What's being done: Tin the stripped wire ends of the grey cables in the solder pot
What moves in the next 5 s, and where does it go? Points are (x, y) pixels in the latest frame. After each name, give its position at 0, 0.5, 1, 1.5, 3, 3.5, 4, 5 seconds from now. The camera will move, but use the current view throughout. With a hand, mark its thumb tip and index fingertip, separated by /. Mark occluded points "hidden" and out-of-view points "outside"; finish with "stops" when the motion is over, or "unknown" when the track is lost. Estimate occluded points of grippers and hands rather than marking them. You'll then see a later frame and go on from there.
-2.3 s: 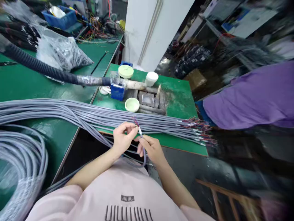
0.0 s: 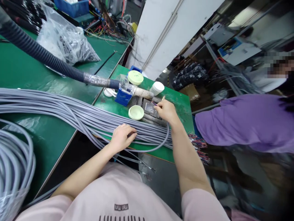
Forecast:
grey cable with stripped wire ends: (159, 146) (156, 142) (156, 142) (158, 143) (152, 173) (149, 174) (145, 171) (167, 148)
left hand: (136, 133)/(136, 133) (136, 133)/(136, 133) (136, 133)/(136, 133) (136, 133)/(136, 133) (150, 145)/(149, 147) (153, 152)/(149, 153) (144, 141)/(142, 143) (145, 154)/(150, 151)
right hand: (155, 106)/(155, 109) (156, 107)/(156, 108) (155, 107)/(155, 108) (157, 107)/(157, 110) (152, 145)/(148, 134) (148, 139)/(146, 141) (153, 139)/(150, 140) (159, 103)/(156, 104)

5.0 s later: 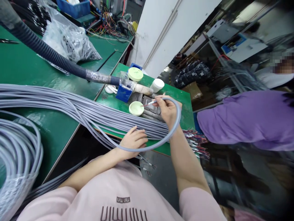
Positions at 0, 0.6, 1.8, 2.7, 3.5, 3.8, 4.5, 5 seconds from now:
grey cable with stripped wire ends: (165, 139) (150, 136) hidden (164, 161) (151, 175) (160, 182) (145, 165) hidden
grey cable with stripped wire ends: hidden hidden hidden hidden hidden (157, 139) (171, 139) (174, 161)
left hand: (145, 147)/(150, 144) (139, 138)/(145, 135) (141, 136)/(145, 134) (149, 141)/(151, 136) (151, 139)/(147, 144) (151, 142)/(150, 140) (158, 138)/(158, 138) (161, 140)/(162, 128)
right hand: (158, 97)/(155, 98) (140, 100)/(139, 102) unknown

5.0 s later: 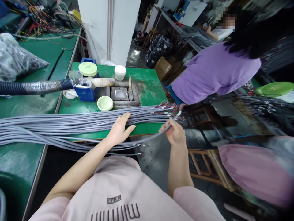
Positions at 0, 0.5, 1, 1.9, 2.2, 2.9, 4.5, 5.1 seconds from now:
grey cable with stripped wire ends: (147, 139) (135, 165) (127, 159) (125, 158) (125, 157) (124, 158) hidden hidden
left hand: (133, 125)/(132, 114) (134, 126)/(132, 124) (121, 118)/(117, 120) (113, 119)/(111, 122) (111, 119)/(111, 121) (113, 118)/(111, 122) (117, 132)/(120, 127) (112, 129)/(114, 126)
right hand: (170, 118)/(167, 126) (135, 139)/(141, 148) (124, 139)/(132, 144) (120, 133)/(124, 142) (119, 132)/(124, 140) (118, 131)/(123, 138) unknown

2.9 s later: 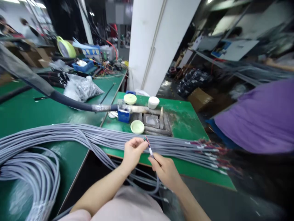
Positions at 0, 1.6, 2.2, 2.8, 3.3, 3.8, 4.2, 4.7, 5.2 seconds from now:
grey cable with stripped wire ends: (157, 187) hidden hidden (157, 161) (158, 162) (151, 162) (148, 163) (156, 162) (157, 161)
left hand: (148, 142)/(145, 145) (152, 156)/(151, 153) (148, 152)/(147, 150) (141, 145)/(142, 146) (140, 146)/(141, 148) (133, 135)/(132, 135) (134, 136)/(134, 138) (139, 144)/(140, 144) (139, 144)/(140, 145)

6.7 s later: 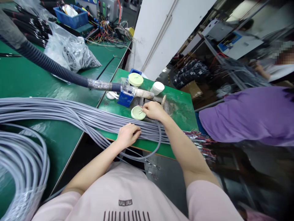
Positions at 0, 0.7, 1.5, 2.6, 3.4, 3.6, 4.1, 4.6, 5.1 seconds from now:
grey cable with stripped wire ends: (157, 148) (162, 145) (160, 143) (155, 140) (160, 142) (158, 144) (158, 148) (156, 175) (158, 171)
left hand: (140, 131)/(140, 132) (140, 131)/(140, 132) (140, 131)/(140, 132) (151, 129)/(147, 127) (158, 143)/(155, 134) (158, 146)/(152, 133) (161, 148)/(150, 136) (168, 155)/(159, 150) (163, 149)/(153, 146)
right hand: (143, 109)/(144, 112) (155, 106)/(156, 109) (156, 107)/(156, 109) (148, 127)/(148, 133) unknown

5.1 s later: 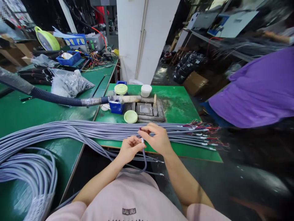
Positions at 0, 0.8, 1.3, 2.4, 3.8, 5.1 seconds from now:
grey cable with stripped wire ends: (145, 166) (139, 166) (157, 161) (155, 147) (149, 159) (140, 167)
left hand: (146, 144)/(142, 144) (126, 130)/(126, 132) (128, 132)/(129, 131) (125, 133)/(126, 129) (131, 132)/(136, 130) (127, 130)/(127, 133)
right hand: (140, 131)/(140, 135) (135, 140)/(124, 138) (141, 121)/(135, 118) (138, 106)/(136, 107) (140, 138)/(136, 133) (138, 143)/(135, 145)

